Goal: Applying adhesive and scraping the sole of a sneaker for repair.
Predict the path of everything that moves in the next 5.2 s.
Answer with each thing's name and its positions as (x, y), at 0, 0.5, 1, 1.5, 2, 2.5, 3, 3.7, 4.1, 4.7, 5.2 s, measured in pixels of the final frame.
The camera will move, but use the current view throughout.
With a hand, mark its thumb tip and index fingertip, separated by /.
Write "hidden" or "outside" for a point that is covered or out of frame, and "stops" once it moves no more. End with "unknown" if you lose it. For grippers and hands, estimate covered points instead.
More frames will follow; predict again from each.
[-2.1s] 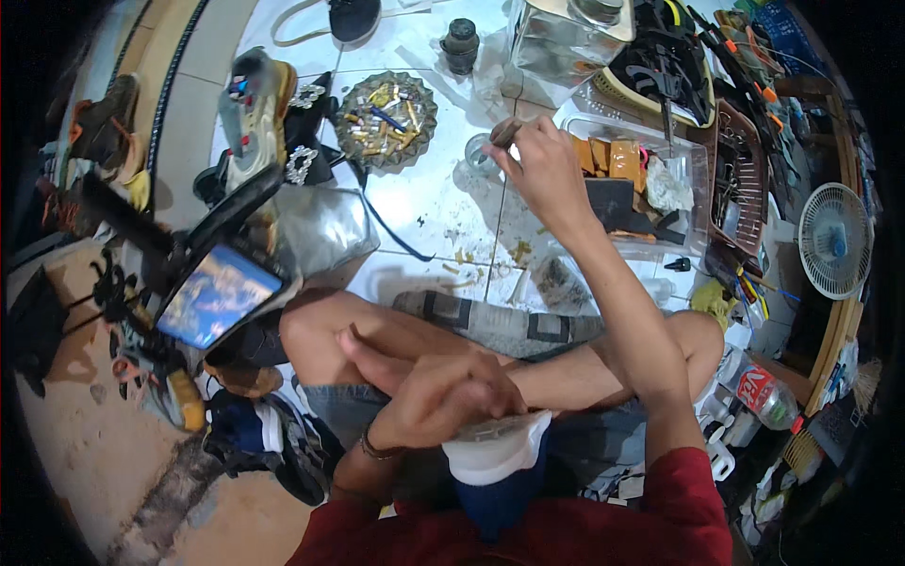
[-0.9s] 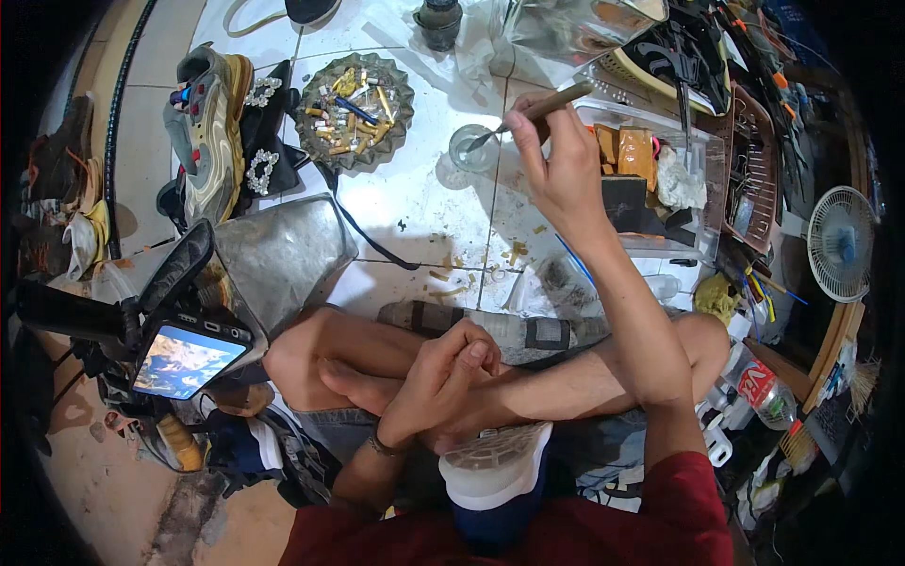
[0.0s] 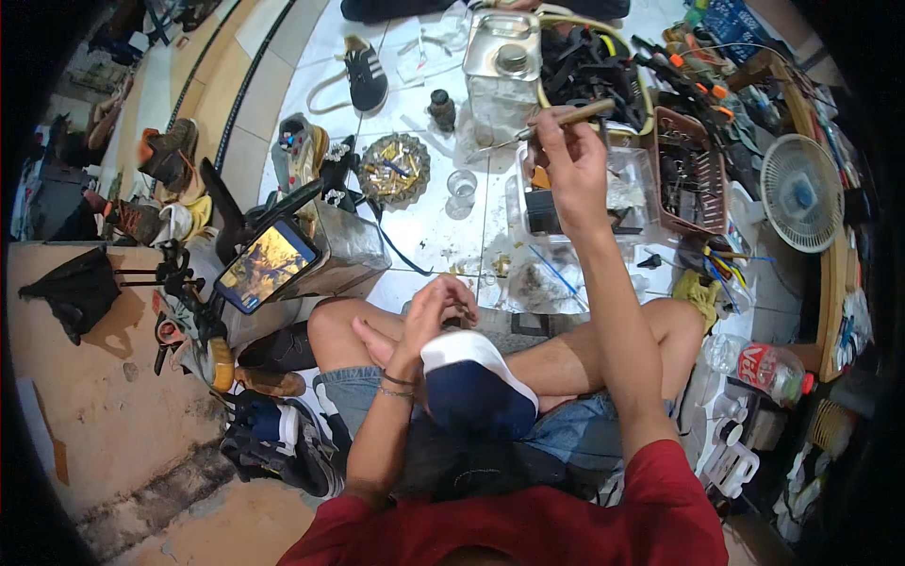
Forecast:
blue sneaker with white sole: (477, 388) (479, 436) (470, 463) (466, 459) (463, 455) (467, 456) (468, 456) (474, 455) stops
wooden-handled palette knife: (552, 123) (634, 313) (541, 431) (533, 449) (535, 452) (535, 445) (541, 450) (547, 442) (547, 449) (550, 451) (553, 456)
left hand: (441, 280)/(463, 299) (465, 470)/(468, 404) (457, 480)/(479, 461) (472, 473)/(477, 462) (472, 472)/(488, 461) (476, 477)/(485, 464) (476, 480)/(489, 466) (469, 477)/(495, 468) (474, 478)/(494, 465) (465, 483)/(501, 468) (467, 483)/(504, 468)
right hand: (542, 120)/(533, 124) (644, 318)/(641, 299) (528, 430)/(533, 417) (512, 446)/(523, 443) (500, 443)/(509, 448) (518, 442)/(522, 441) (518, 445)/(520, 447) (527, 438)/(533, 443) (516, 444)/(526, 446) (526, 445)/(534, 447) (528, 449)/(535, 451)

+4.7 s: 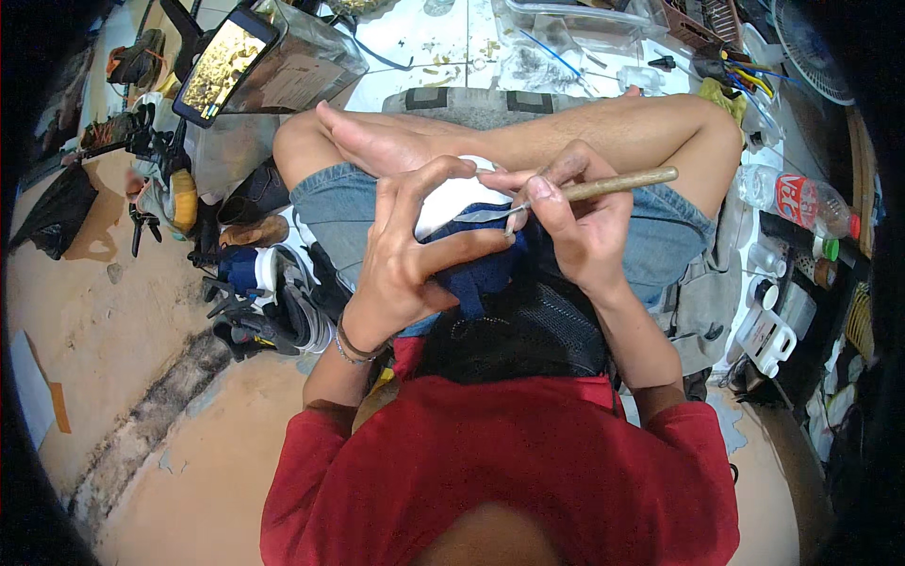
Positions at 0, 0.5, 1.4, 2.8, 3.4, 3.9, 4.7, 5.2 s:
blue sneaker with white sole: (471, 231) (472, 229) (465, 232) (461, 215) (459, 200) (453, 197) (453, 197) (439, 189)
wooden-handled palette knife: (568, 194) (574, 202) (556, 182) (566, 81) (571, 80) (570, 82) (566, 70) (516, 178)
left hand: (459, 282)/(502, 237) (461, 283)/(506, 236) (458, 280)/(497, 237) (409, 198)/(418, 156) (424, 155)/(414, 146) (318, 129)/(337, 150) (325, 138)/(339, 131) (324, 176)/(333, 166)
right hand: (531, 179)/(545, 194) (535, 188)/(547, 200) (509, 181)/(511, 189) (538, 77)/(543, 91) (539, 74)/(547, 87) (534, 78)/(540, 91) (527, 64)/(527, 74) (473, 184)/(477, 149)

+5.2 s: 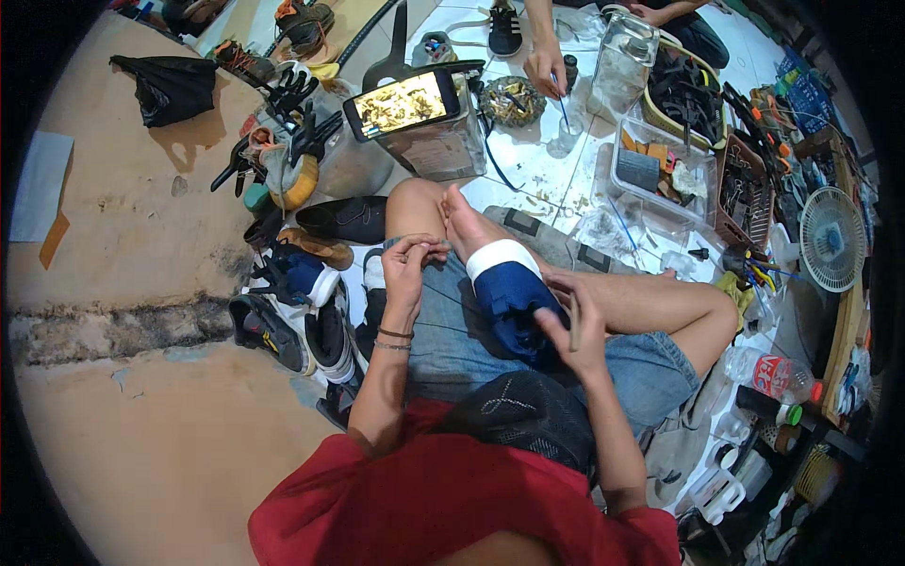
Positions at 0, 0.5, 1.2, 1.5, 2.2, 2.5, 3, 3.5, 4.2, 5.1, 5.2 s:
blue sneaker with white sole: (515, 297) (504, 299) (439, 363) (439, 356) (546, 282) (541, 284) (533, 297) (534, 304) (543, 308) (518, 285) (516, 285)
wooden-handled palette knife: (574, 311) (566, 321) (542, 348) (537, 341) (644, 146) (598, 123) (584, 134) (614, 107) (651, 107) (575, 276) (574, 276)
left hand: (425, 241)/(435, 237) (427, 250)/(423, 208) (340, 406)/(354, 341) (337, 375)/(367, 314) (465, 226)/(500, 217) (460, 228)/(496, 223) (453, 231)/(487, 229) (454, 243)/(487, 243) (481, 330)/(502, 265) (514, 301)/(518, 268) (513, 300)/(518, 267)
right hand: (544, 304)/(555, 280) (543, 311)/(547, 274) (490, 395)/(478, 342) (493, 383)/(476, 329) (628, 132)/(624, 131) (581, 122)/(591, 122) (571, 139)/(584, 134) (586, 108)/(599, 107) (646, 93)/(646, 107) (558, 266)/(573, 270) (558, 266)/(570, 271)

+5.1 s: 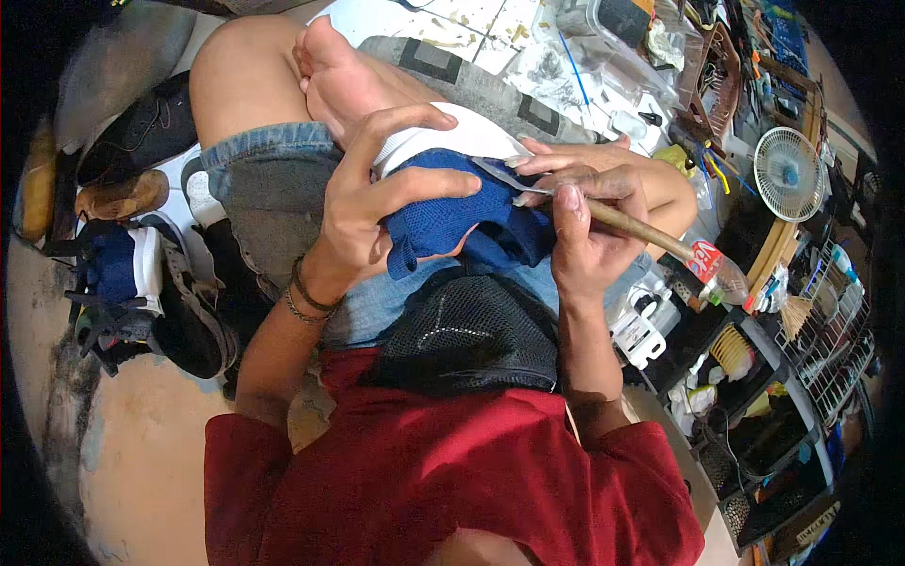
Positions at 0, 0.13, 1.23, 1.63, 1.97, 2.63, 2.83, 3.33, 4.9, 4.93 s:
blue sneaker with white sole: (464, 198) (462, 198) (464, 198) (460, 197) (460, 200) (462, 202) (470, 200) (499, 201) (505, 184) (507, 189)
wooden-handled palette knife: (583, 207) (578, 204) (582, 191) (573, 185) (569, 186) (573, 197) (582, 197) outside outside outside
left hand: (465, 230)/(474, 180) (463, 230)/(475, 180) (461, 229)/(475, 174) (462, 231)/(477, 175) (462, 235)/(477, 177) (459, 239)/(474, 184) (459, 233)/(477, 184) (446, 243)/(439, 180) (451, 219)/(443, 146) (450, 220)/(443, 148)
right hand: (551, 182)/(575, 191) (547, 179)/(568, 190) (547, 166)/(562, 175) (530, 162)/(547, 175) (527, 167)/(547, 177) (536, 174)/(553, 186) (560, 179)/(574, 187) outside outside outside

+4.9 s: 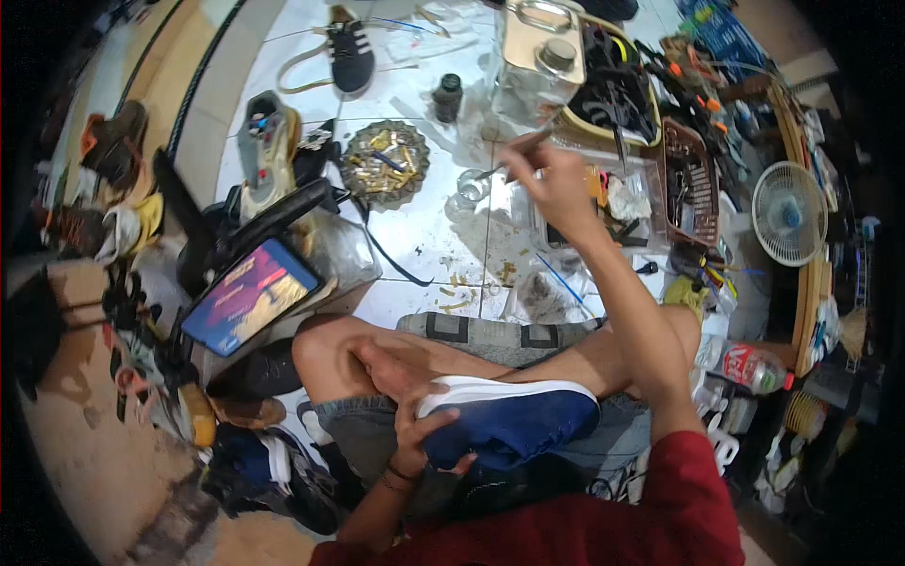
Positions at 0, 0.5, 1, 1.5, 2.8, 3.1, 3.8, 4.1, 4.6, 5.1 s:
blue sneaker with white sole: (506, 422) (504, 433) (489, 441) (485, 441) (481, 440) (480, 439) (483, 439) (482, 440) (492, 442) (498, 442)
wooden-handled palette knife: (515, 151) (666, 301) (557, 424) (545, 428) (539, 417) (537, 411) (541, 414) (536, 413) (540, 396) (548, 403)
left hand: (474, 446)/(456, 411) (463, 463)/(461, 418) (469, 455)/(481, 433) (471, 455)/(480, 433) (468, 460)/(476, 435) (467, 458)/(475, 432) (467, 458)/(477, 433) stops
right hand: (507, 149)/(515, 151) (622, 303)/(612, 270) (542, 422)/(553, 411) (529, 430)/(539, 421) (527, 420)/(532, 408) (520, 414)/(523, 405) (533, 413)/(536, 407) (523, 415)/(524, 407) (531, 403)/(534, 386) (548, 406)/(557, 396)

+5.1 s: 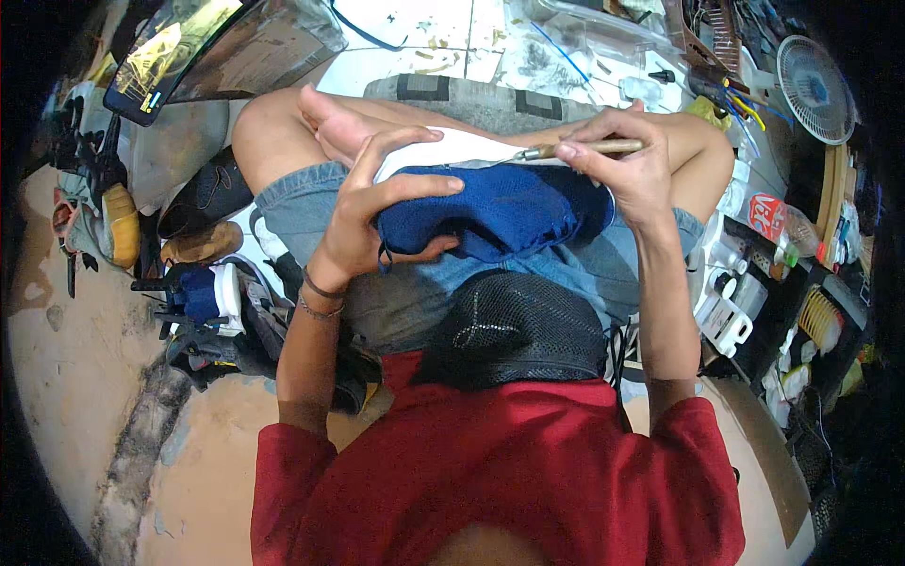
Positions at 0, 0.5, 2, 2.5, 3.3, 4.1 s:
wooden-handled palette knife: (559, 150) (511, 159) (503, 164) (495, 165) (518, 161) (527, 172)
right hand: (559, 149)/(570, 145) (559, 178)/(525, 160) (537, 170)/(515, 157) (523, 167)/(500, 157) (525, 160)/(504, 153) (538, 172)/(520, 159)

